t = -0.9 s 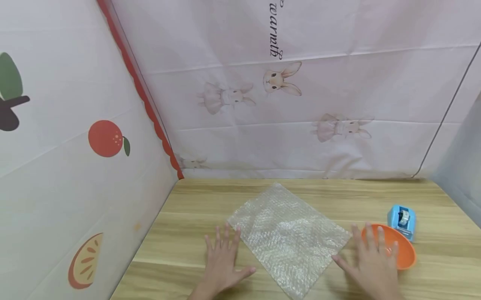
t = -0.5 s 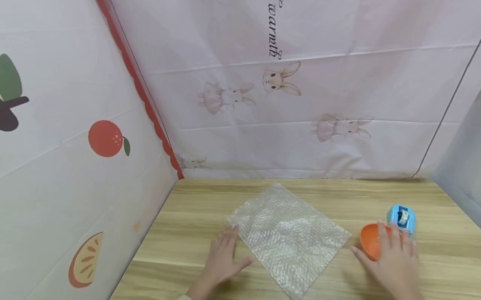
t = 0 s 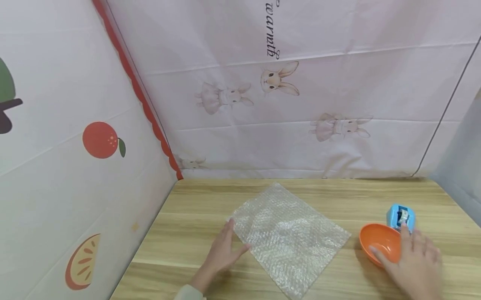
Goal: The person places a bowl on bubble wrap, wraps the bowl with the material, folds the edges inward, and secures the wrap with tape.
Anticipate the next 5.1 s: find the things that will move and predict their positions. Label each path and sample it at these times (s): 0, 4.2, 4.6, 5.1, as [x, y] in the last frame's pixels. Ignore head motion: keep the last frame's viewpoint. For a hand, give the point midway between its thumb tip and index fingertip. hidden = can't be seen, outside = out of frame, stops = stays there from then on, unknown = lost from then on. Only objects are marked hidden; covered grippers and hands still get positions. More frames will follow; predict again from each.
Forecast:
orange plastic bowl: [383, 245] [380, 244] [365, 238] [343, 228]
left hand: [236, 229] [227, 220] stops
right hand: [385, 234] [398, 255] [381, 246] [356, 236]

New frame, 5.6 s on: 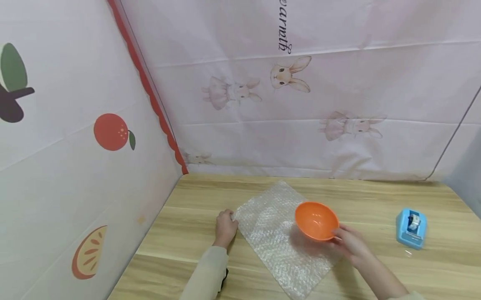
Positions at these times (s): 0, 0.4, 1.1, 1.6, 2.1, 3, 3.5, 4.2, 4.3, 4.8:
orange plastic bowl: [316, 222] [301, 220] [290, 216] stops
left hand: [232, 217] [232, 218] [232, 218] [232, 217] [232, 218] [236, 214] [243, 218] [247, 216] [249, 214] [262, 207]
right hand: [329, 228] [313, 225] [301, 222] stops

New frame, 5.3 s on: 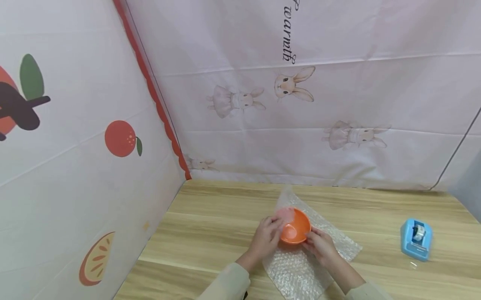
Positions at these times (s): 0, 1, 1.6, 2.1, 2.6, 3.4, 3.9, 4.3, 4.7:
left hand: [278, 223] [285, 239] stops
right hand: [303, 230] [303, 230] [323, 229] [355, 234] [358, 238] [342, 243] [336, 234] [332, 226] [321, 221]

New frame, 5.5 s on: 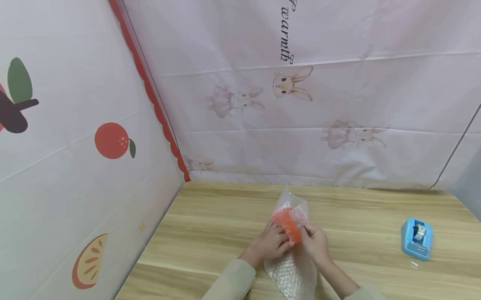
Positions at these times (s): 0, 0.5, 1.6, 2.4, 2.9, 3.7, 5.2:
left hand: [286, 242] [287, 240] [276, 232] stops
right hand: [293, 223] [287, 229] [283, 237] [281, 241] [288, 240] [293, 250] [293, 299]

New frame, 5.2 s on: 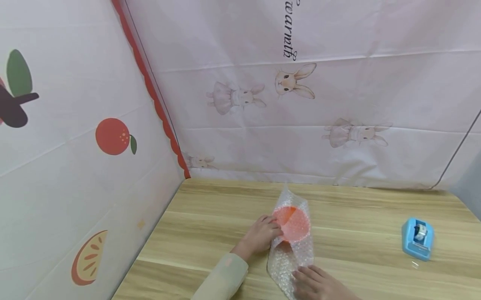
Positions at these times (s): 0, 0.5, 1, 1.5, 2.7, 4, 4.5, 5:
clear bubble wrap sheet: [292, 242] [292, 242] [292, 240] [291, 238] [290, 229] [288, 226] stops
right hand: [294, 298] [295, 295] [295, 279] [298, 273] [297, 237] [292, 214] stops

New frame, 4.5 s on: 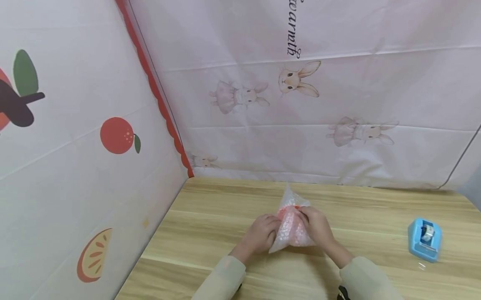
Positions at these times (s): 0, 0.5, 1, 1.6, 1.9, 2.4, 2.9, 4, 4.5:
clear bubble wrap sheet: [292, 225] [293, 224] [292, 224] [295, 222] [294, 218] [294, 216] [295, 216] [297, 219] [298, 222]
left hand: [276, 226] [277, 235] [277, 230] [284, 226] [298, 240] [298, 236] [298, 237] [294, 242] [295, 250]
right hand: [293, 212] [292, 213] [293, 213] [294, 213] [295, 213] [296, 214] [306, 214] [311, 214] [312, 216]

